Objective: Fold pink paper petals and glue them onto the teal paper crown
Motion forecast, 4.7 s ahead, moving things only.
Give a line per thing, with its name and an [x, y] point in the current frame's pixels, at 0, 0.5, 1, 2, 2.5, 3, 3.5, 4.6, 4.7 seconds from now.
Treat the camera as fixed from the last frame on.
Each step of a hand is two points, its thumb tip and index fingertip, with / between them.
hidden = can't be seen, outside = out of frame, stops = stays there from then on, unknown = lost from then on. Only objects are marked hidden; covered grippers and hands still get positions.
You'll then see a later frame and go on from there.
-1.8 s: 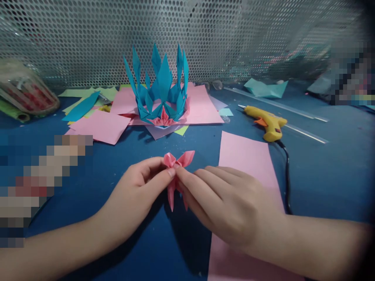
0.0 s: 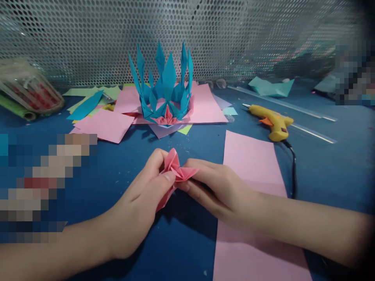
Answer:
pink folded origami piece: [175, 173] [174, 172] [178, 177] [174, 212] [178, 219] [182, 217] [186, 202] [189, 184] [190, 186]
left hand: [192, 167]/[192, 180] [193, 166]/[190, 180] [202, 175]/[199, 175] [193, 198]/[186, 211] [198, 205]/[187, 220] [202, 203]/[190, 218] [202, 191]/[202, 187] [211, 185]/[207, 180] [212, 187]/[207, 183]
right hand: [200, 183]/[201, 193] [201, 181]/[204, 193] [204, 173]/[215, 191] [194, 201]/[216, 211] [192, 213]/[218, 221] [195, 216]/[214, 219] [205, 187]/[226, 198] [204, 177]/[216, 193] [208, 174]/[218, 194]

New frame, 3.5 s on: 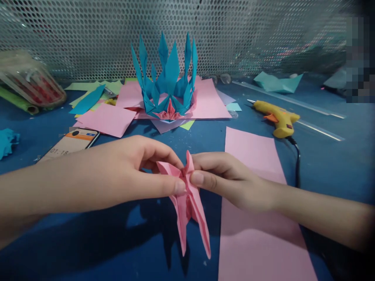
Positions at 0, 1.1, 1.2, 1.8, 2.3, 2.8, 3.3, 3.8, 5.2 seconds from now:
pink folded origami piece: [187, 194] [191, 176] [192, 178] [186, 162] [188, 161] [188, 160] [190, 163] [185, 161] [182, 165]
left hand: [204, 183]/[204, 180] [213, 178]/[208, 173] [214, 180]/[209, 175] [208, 159]/[205, 159] [214, 161]/[207, 160] [211, 160]/[211, 162] [217, 161]/[208, 161] [214, 160]/[204, 159] [207, 154]/[205, 164]
right hand: [207, 177]/[227, 191] [206, 169]/[217, 185] [209, 167]/[220, 187] [204, 162]/[216, 157] [209, 158]/[206, 159] [212, 160]/[210, 164] [207, 157]/[217, 149] [197, 163]/[212, 162] [194, 172]/[210, 173]

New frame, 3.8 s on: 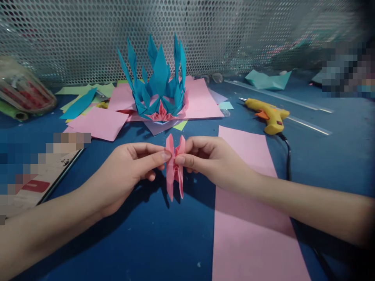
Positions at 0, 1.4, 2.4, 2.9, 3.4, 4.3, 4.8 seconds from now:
pink folded origami piece: [175, 165] [172, 169] [177, 161] [173, 163] [165, 160] [175, 162] [174, 161]
yellow hot glue gun: [269, 113] [269, 113] [269, 113] [269, 113] [263, 111] [266, 102] [234, 138]
left hand: [203, 162]/[194, 162] [197, 157]/[195, 166] [209, 163]/[200, 162] [201, 158]/[197, 163] [199, 158]/[188, 168] [204, 156]/[189, 172] [203, 154]/[189, 171]
right hand: [185, 167]/[202, 164] [182, 176]/[200, 175] [190, 169]/[205, 154] [200, 149]/[203, 144] [281, 118]/[313, 133] [276, 130]/[286, 130] [250, 157]/[264, 163]

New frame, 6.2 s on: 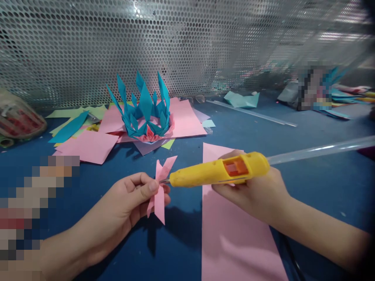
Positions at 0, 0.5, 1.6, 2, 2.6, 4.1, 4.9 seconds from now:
pink folded origami piece: [160, 187] [160, 186] [161, 188] [162, 187] [162, 186] [164, 190] [181, 226]
yellow hot glue gun: [224, 170] [227, 162] [227, 155] [230, 160] [231, 154] [256, 131] [263, 145]
left hand: [190, 178]/[178, 193] [188, 181]/[181, 192] [186, 180]/[181, 192] [187, 179]/[183, 192] [192, 178]/[185, 191] [193, 189]/[187, 186] [212, 222]/[198, 219]
right hand: [242, 173]/[239, 176] [246, 171]/[251, 176] [249, 167]/[260, 177] [247, 169]/[248, 170] [248, 167]/[251, 173] [264, 138]/[282, 141] [210, 248]/[208, 242]

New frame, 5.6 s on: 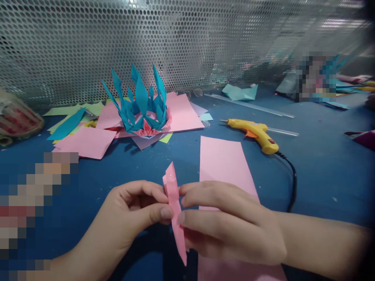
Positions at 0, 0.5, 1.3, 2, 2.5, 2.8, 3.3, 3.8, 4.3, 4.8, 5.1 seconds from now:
pink folded origami piece: [175, 208] [179, 205] [179, 210] [179, 217] [177, 213] stops
left hand: [205, 214]/[188, 208] [195, 202]/[197, 208] [194, 205]/[198, 213] [180, 206]/[193, 221] [178, 203]/[191, 216] [177, 207]/[192, 222] [180, 209]/[195, 222] [184, 213]/[192, 224] [189, 211]/[204, 211] [185, 211]/[194, 223] [184, 210]/[194, 219]
right hand: [205, 238]/[201, 223] [209, 230]/[206, 219] [215, 243]/[206, 224] [198, 246]/[199, 211] [202, 208]/[204, 208] [198, 210]/[203, 212] [195, 217]/[205, 204] [196, 213]/[200, 212] [207, 209]/[205, 218] [207, 216]/[203, 221] [204, 217]/[201, 222]

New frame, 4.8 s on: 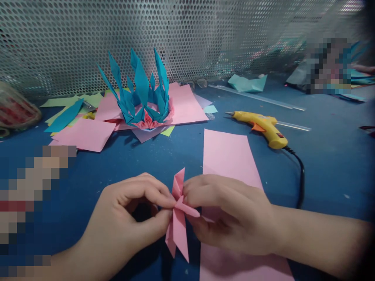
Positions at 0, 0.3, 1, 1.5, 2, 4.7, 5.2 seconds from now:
pink folded origami piece: [179, 210] [179, 210] [182, 218] [184, 217] [182, 219] [178, 218] [174, 215]
left hand: [186, 207]/[197, 220] [186, 206]/[197, 216] [197, 216]/[199, 228] [204, 222]/[203, 230] [205, 220]/[203, 224] unknown
right hand: [211, 212]/[207, 218] [208, 213]/[205, 219] [208, 226]/[207, 227] [212, 220]/[209, 231] [209, 221]/[205, 230] [218, 214]/[224, 231] [216, 212]/[220, 228]

